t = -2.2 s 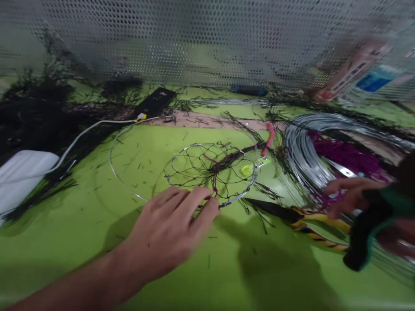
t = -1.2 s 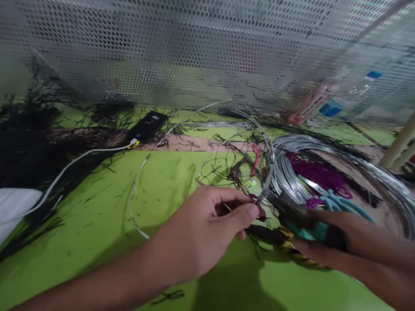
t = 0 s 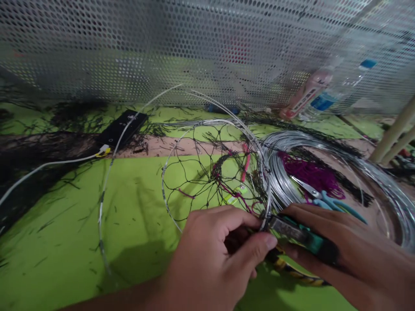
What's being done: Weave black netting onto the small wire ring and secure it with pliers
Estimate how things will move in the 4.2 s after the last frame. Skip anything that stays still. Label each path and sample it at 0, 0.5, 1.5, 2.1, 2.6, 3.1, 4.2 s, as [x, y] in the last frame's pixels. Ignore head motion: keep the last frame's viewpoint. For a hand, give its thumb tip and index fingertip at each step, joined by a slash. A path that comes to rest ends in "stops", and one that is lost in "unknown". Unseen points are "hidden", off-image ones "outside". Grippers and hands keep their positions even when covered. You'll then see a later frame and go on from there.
wire ring frame with black netting: [214, 175] [209, 178] [203, 171] [203, 167] [210, 157] [207, 158] [198, 156]
green-handled pliers: [310, 240] [305, 238] [290, 225] [288, 221] [304, 222] [299, 229] [290, 226]
left hand: [273, 236]/[273, 255] [264, 229]/[254, 260] [248, 218]/[245, 231] [249, 218]/[244, 225] [259, 235]/[257, 239] [258, 238]/[257, 242] [242, 230]/[245, 231]
right hand: [289, 243]/[280, 227] [287, 237]/[279, 219] [279, 229]/[266, 204] [280, 226]/[268, 210] [284, 224]/[269, 205] [275, 229]/[256, 202] [265, 229]/[262, 221]

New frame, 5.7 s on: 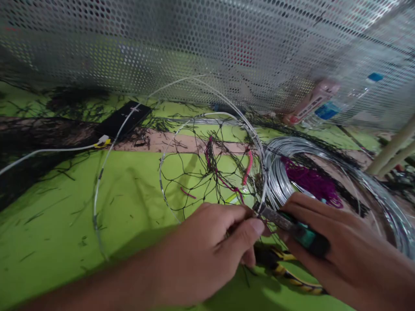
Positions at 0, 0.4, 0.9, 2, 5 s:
wire ring frame with black netting: [213, 171] [212, 175] [215, 178] [223, 183] hidden
green-handled pliers: [303, 234] [299, 232] [288, 223] [258, 210] [254, 264]
left hand: [259, 219]/[252, 259] [258, 227]/[257, 262] [265, 232]/[265, 273] [305, 263]/outside unknown
right hand: [283, 229]/[290, 234] [286, 232]/[282, 226] [277, 223]/[269, 221] [245, 213]/[243, 207] [243, 285]/[247, 298]

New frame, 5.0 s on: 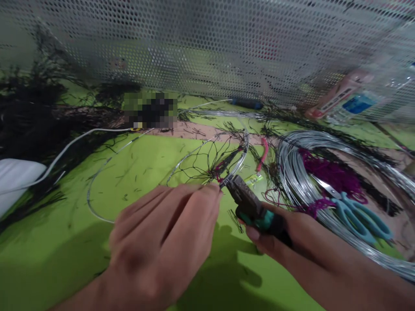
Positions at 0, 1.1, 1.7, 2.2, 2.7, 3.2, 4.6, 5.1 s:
wire ring frame with black netting: hidden [197, 178] [194, 178] [191, 178] [192, 173] [183, 160] [175, 147] [172, 145]
green-handled pliers: [261, 217] [261, 235] [269, 255] [256, 241] hidden hidden [192, 180] [192, 178]
right hand: [251, 227]/[253, 244] [251, 249]/[247, 249] [246, 251]/[250, 265] [239, 253]/[243, 261] unknown

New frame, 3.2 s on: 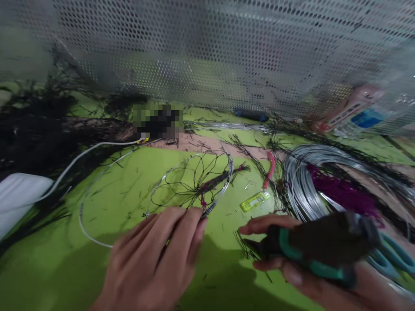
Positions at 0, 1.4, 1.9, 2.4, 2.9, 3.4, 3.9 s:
wire ring frame with black netting: [192, 184] [185, 172] [182, 170] [179, 168] [170, 173] [168, 181] [181, 180]
green-handled pliers: hidden [216, 201] [214, 199] [215, 200] [222, 205] [221, 190] [244, 200]
left hand: [199, 224]/[200, 214] [186, 241]/[178, 215] unknown

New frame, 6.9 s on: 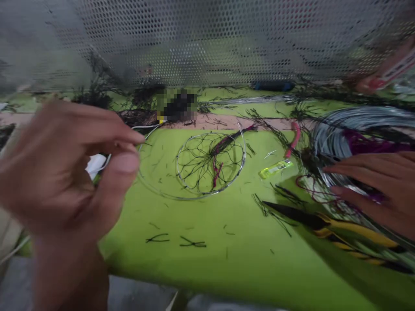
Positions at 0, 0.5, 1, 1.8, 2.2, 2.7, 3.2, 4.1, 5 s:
wire ring frame with black netting: [211, 162] [211, 162] [211, 162] [211, 162] [211, 162] [216, 169] [241, 179] [223, 188] [234, 184]

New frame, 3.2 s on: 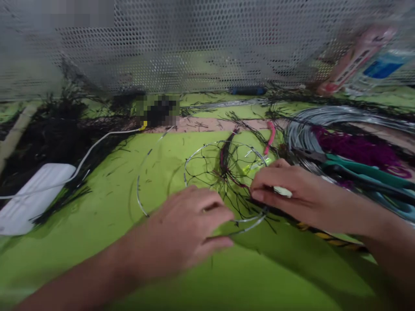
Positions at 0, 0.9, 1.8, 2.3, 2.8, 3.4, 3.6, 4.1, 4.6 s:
wire ring frame with black netting: [224, 180] [206, 190] [217, 184] [212, 187] [210, 190] [210, 188] [212, 187] [211, 185] [200, 173]
short thin tie wire: hidden hidden hidden hidden [234, 204] [235, 227] [234, 225] hidden hidden
left hand: [231, 238]/[230, 219] [220, 240]/[224, 238] [214, 243]/[213, 216] [203, 231]/[221, 231] [198, 228]/[225, 234] [197, 227]/[216, 239] [198, 227]/[213, 240] [195, 224]/[215, 232] [200, 204]/[208, 200]
right hand: [252, 195]/[264, 204] [243, 192]/[239, 203] [251, 183]/[249, 194] [246, 188]/[244, 202] [235, 203]/[242, 218] [224, 204]/[228, 222] [239, 227]/[221, 210] [234, 239]/[231, 222] [244, 220]/[238, 221]

